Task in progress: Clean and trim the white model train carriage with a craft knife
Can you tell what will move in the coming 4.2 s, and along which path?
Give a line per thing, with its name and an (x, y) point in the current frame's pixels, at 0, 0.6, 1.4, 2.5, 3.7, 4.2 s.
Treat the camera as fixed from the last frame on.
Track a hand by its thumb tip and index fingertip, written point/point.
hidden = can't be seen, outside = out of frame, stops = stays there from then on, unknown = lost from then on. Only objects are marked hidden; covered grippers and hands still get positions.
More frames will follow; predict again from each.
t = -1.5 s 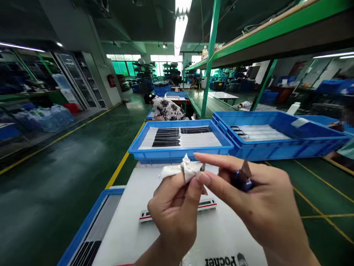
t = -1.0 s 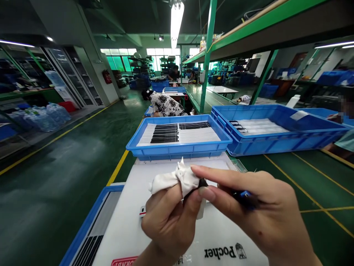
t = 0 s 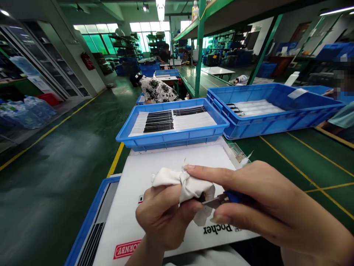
blue craft knife: (232, 197) (228, 194) (228, 199) (223, 199) (222, 199) (223, 202)
white cleaning cloth: (185, 185) (183, 184) (182, 190) stops
long black plastic strip: (201, 198) (199, 197) (198, 206) (195, 202) stops
left hand: (200, 203)/(200, 190) (195, 200)/(197, 182) (193, 207)/(194, 191) (193, 210)/(192, 188) (189, 212)/(182, 192) (189, 209)/(191, 190)
right hand: (217, 210)/(188, 173) (204, 203)/(185, 178) (203, 209)/(182, 184) (197, 208)/(178, 185) (199, 205)/(177, 187) (195, 211)/(179, 188)

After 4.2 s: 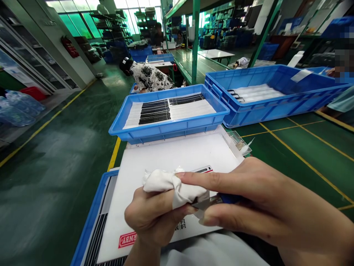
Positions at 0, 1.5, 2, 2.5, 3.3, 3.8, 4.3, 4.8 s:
blue craft knife: (228, 198) (225, 197) (224, 203) (225, 204) (253, 154) hidden hidden hidden
white cleaning cloth: (177, 186) (176, 186) (174, 189) (185, 191) (216, 195) hidden hidden hidden
left hand: (188, 207)/(191, 187) (183, 204)/(181, 188) (182, 210)/(184, 194) unknown
right hand: (195, 210)/(176, 184) (196, 207)/(174, 183) (195, 212)/(174, 187) (196, 211)/(175, 187) (204, 170)/(185, 145) unknown

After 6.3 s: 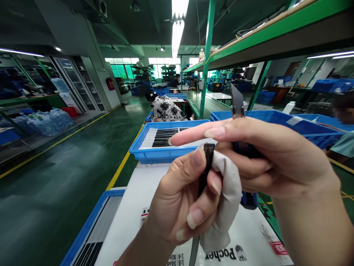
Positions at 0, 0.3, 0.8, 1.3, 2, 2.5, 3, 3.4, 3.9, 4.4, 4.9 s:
blue craft knife: (244, 149) (244, 150) (246, 149) (250, 149) (244, 149) (242, 147) (237, 142) (238, 146) (241, 189) (251, 168) (266, 136)
white cleaning cloth: (227, 199) (227, 200) (217, 186) (220, 193) (224, 204) (223, 203) (220, 198) (218, 194) (194, 180) (196, 187) (233, 195)
long black plastic strip: (202, 183) (202, 184) (222, 171) (214, 170) (202, 170) (202, 171) (201, 167) (201, 165) (180, 168) (179, 170) (211, 165)
left hand: (200, 153)/(218, 191) (201, 157)/(221, 191) (217, 180)/(220, 193) unknown
right hand: (204, 131)/(172, 142) (202, 135)/(184, 149) (213, 122)/(189, 133) (217, 145)/(193, 148) (205, 134)/(198, 156) (203, 128)/(193, 156) (198, 130)/(190, 156) (198, 129)/(181, 146) (213, 178)/(202, 145) unknown

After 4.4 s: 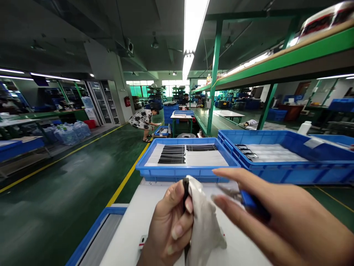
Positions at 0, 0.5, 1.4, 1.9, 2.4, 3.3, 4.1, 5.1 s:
blue craft knife: (263, 213) (274, 183) (279, 186) (275, 183) (254, 187) (252, 242) (248, 239) (242, 230)
white cleaning cloth: (204, 222) (244, 245) (246, 256) (239, 245) (229, 232) (210, 217) stops
long black plastic strip: (186, 199) (219, 202) (219, 207) (216, 202) (209, 210) (222, 234) (219, 231) (214, 224)
left hand: (185, 185)/(188, 212) (213, 181)/(231, 219) (215, 184)/(234, 220) (213, 183)/(225, 223) (209, 182)/(224, 216) (215, 237)/(221, 221) (217, 237)/(219, 217) (209, 227)/(216, 222)

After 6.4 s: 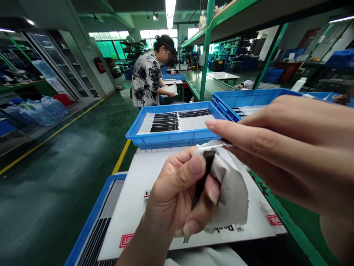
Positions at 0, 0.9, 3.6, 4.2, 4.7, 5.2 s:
blue craft knife: hidden (228, 151) (251, 144) (225, 160) (227, 160) (228, 159)
white cleaning cloth: (230, 188) (235, 203) (234, 220) (234, 211) (238, 212) (240, 211)
long black plastic strip: (201, 185) (202, 192) (202, 206) (204, 195) (207, 198) (208, 197)
left hand: (198, 155)/(205, 193) (199, 159)/(207, 198) (198, 175)/(213, 223) (200, 170)/(213, 212) (203, 172)/(218, 213) (204, 170)/(220, 216)

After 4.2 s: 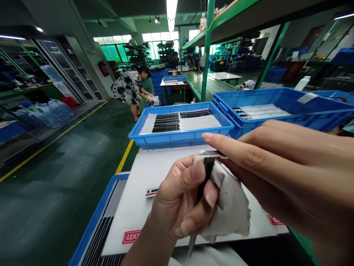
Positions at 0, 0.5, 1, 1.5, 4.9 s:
blue craft knife: (221, 155) (224, 155) (224, 154) (224, 155) (180, 224)
white cleaning cloth: (229, 201) (232, 202) (234, 201) (234, 202) (152, 225)
long black plastic strip: (201, 188) (204, 190) (205, 189) (205, 188) (163, 232)
left hand: (198, 164)/(209, 202) (201, 166)/(214, 203) (201, 164)/(215, 205) (200, 163)/(216, 203) (166, 236)/(168, 246)
right hand: (234, 155)/(207, 141) (247, 154)/(210, 139) (241, 154)/(208, 140) (246, 158)/(209, 138) (159, 226)/(160, 229)

